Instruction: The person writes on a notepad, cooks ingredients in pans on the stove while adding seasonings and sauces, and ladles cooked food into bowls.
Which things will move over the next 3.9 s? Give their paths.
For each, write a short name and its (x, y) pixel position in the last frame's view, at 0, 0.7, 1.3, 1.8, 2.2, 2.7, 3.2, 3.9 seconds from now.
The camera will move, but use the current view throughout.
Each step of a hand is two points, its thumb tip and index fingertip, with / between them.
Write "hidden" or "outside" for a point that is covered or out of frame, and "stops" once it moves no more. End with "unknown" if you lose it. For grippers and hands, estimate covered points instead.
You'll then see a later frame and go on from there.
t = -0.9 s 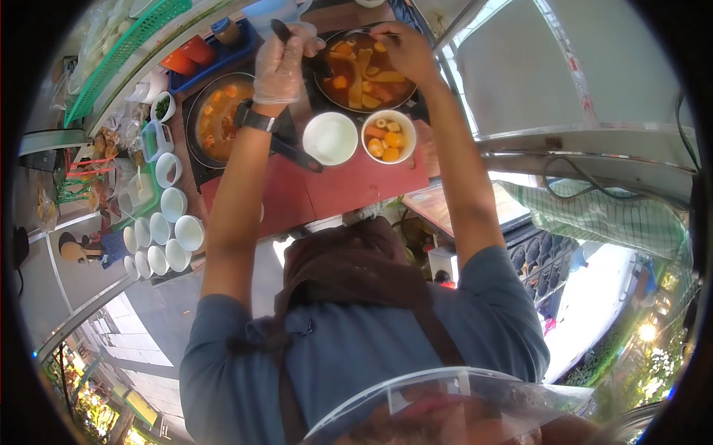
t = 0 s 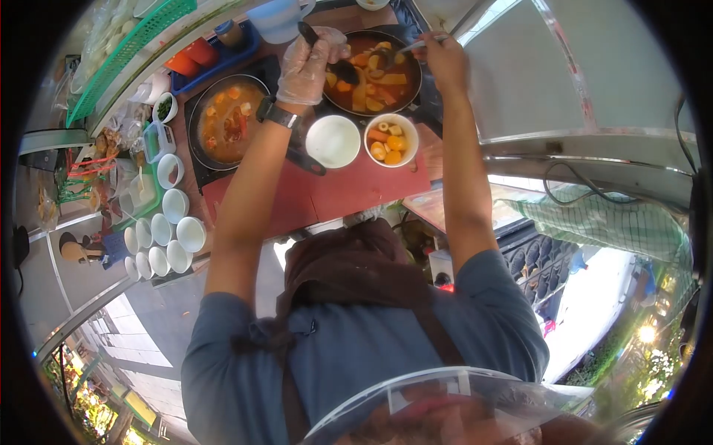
black plastic ladle: (328, 55) (341, 63) (307, 64) (351, 54) (356, 55) (349, 61) (344, 66) (193, 152)
metal serving spoon: (403, 50) (403, 65) (419, 137) (415, 77) (399, 65) (394, 67) (414, 72) (369, 101)
left hand: (328, 40)/(335, 46) (342, 50)/(351, 52) (294, 55)/(307, 55) (356, 44)/(363, 45) (362, 48)/(367, 52) (350, 53)/(357, 56) (334, 70)/(349, 70) (181, 163)/(196, 148)
right hand: (424, 35)/(419, 37) (434, 53)/(428, 55) (432, 136)/(427, 137) (426, 62)/(427, 63) (414, 53)/(412, 55) (408, 52)/(404, 55) (444, 64)/(438, 64) (392, 98)/(389, 93)

